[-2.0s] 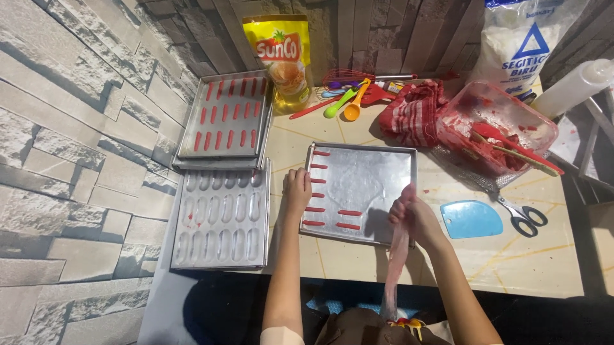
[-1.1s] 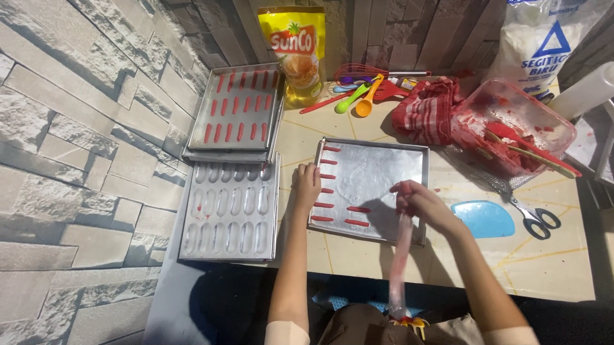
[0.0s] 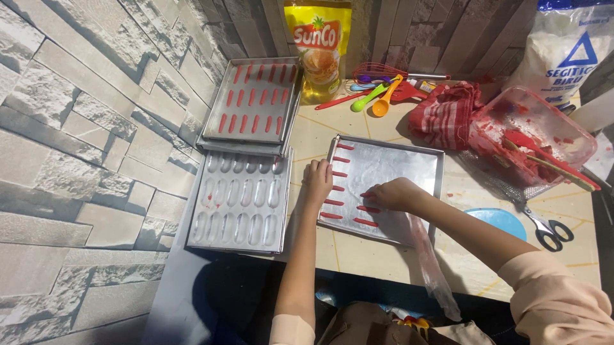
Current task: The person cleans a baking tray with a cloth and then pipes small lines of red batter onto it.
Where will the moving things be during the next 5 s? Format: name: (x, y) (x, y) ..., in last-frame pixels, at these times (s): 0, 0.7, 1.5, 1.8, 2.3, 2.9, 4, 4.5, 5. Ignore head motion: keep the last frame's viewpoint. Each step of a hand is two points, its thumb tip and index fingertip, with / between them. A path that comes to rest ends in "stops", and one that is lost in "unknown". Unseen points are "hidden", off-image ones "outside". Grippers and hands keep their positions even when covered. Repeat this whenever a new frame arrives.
clear piping bag with red batter: (416, 230) (422, 230) (430, 230) (440, 233) (452, 230) (457, 211) (449, 200) (449, 196) (453, 197)
right hand: (376, 199)/(372, 196) (385, 203)/(369, 195) (380, 200)/(382, 196) (384, 201)/(384, 198) (409, 191)/(417, 194) (399, 185)/(399, 183) (371, 186)/(373, 182) (367, 187)/(371, 181) (377, 194)/(368, 184)

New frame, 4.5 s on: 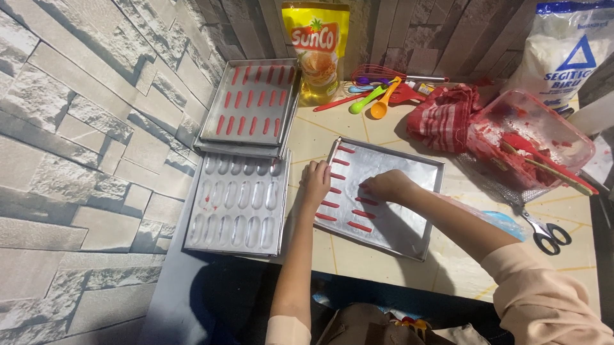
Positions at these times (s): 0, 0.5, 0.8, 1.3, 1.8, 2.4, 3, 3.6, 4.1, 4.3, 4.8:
clear piping bag with red batter: (447, 199) (452, 200) (451, 203) (452, 203) (438, 215) (435, 217) (432, 218) (450, 212) (457, 210) (458, 210) (472, 213)
right hand: (365, 189)/(369, 183) (375, 196)/(366, 186) (381, 196)/(378, 186) (397, 191)/(395, 191) (367, 182)/(380, 190) (372, 196)/(373, 196) (379, 197)/(373, 192) (379, 192)/(376, 189) (381, 193)/(381, 192) (383, 194)/(383, 193) (396, 198)/(401, 202)

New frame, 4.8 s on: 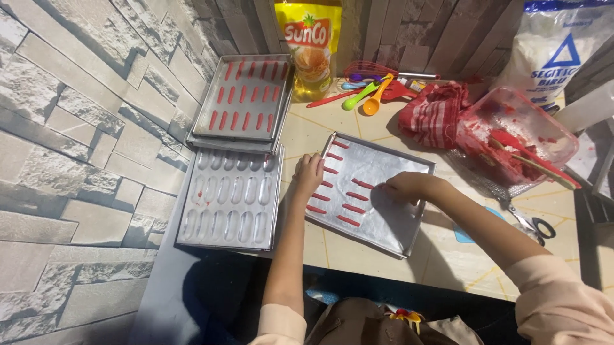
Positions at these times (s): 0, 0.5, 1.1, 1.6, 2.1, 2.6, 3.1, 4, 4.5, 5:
flat square metal baking tray: (368, 193) (350, 186) stops
clear piping bag with red batter: (460, 205) (459, 268) (425, 244) (410, 244) (419, 247) (419, 248) (420, 245) (429, 247) (444, 256) (431, 250)
blue plastic dough scraper: (478, 224) (478, 224) (478, 224) (465, 220) (458, 262) (456, 264) (443, 229) (420, 225) (425, 205) (426, 223)
left hand: (323, 161)/(320, 164) (333, 135)/(336, 134) (435, 251)/(416, 218) (413, 243)/(419, 234) (418, 242)/(429, 242) (418, 238)/(427, 240) (421, 240)/(426, 240) (439, 262)/(433, 257) (450, 269)/(441, 269) (435, 264)/(429, 254)
right hand: (388, 191)/(393, 196) (452, 227)/(446, 212) (446, 201)/(445, 191) (467, 231)/(471, 211) (468, 289)/(465, 248) (458, 304)/(454, 249) (466, 250)/(452, 219) (430, 242)/(425, 224) (432, 226)/(435, 204) (437, 246)/(424, 217)

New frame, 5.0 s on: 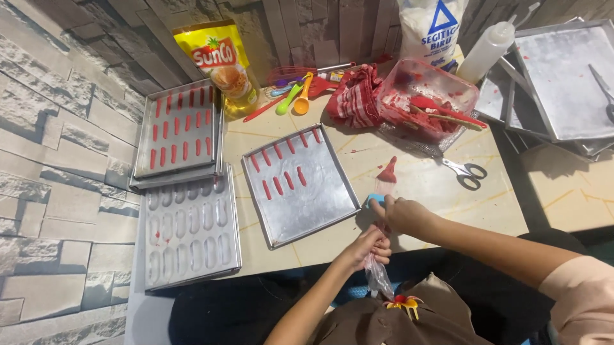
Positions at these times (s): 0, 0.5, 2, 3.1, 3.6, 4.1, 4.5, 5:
clear piping bag with red batter: (380, 225) (379, 222) (378, 222) (375, 233) (378, 235) (381, 241) (372, 234) (377, 227)
blue plastic dough scraper: (378, 201) (379, 188) (381, 185) (370, 208) (370, 198) (399, 196) (417, 194) (423, 198)
left hand: (386, 236)/(380, 229) (381, 224)/(387, 218) (380, 243)/(384, 245) (377, 245)/(385, 250) (382, 261)/(381, 267) (378, 269)/(377, 255) (273, 248)/(268, 234) (310, 257)/(311, 243)
right hand: (391, 219)/(371, 197) (384, 198)/(378, 188) (389, 192)/(388, 186) (383, 216)/(372, 205) (378, 203)/(369, 195) (425, 205)/(405, 186) (417, 207)/(417, 192) (372, 187)/(381, 181)

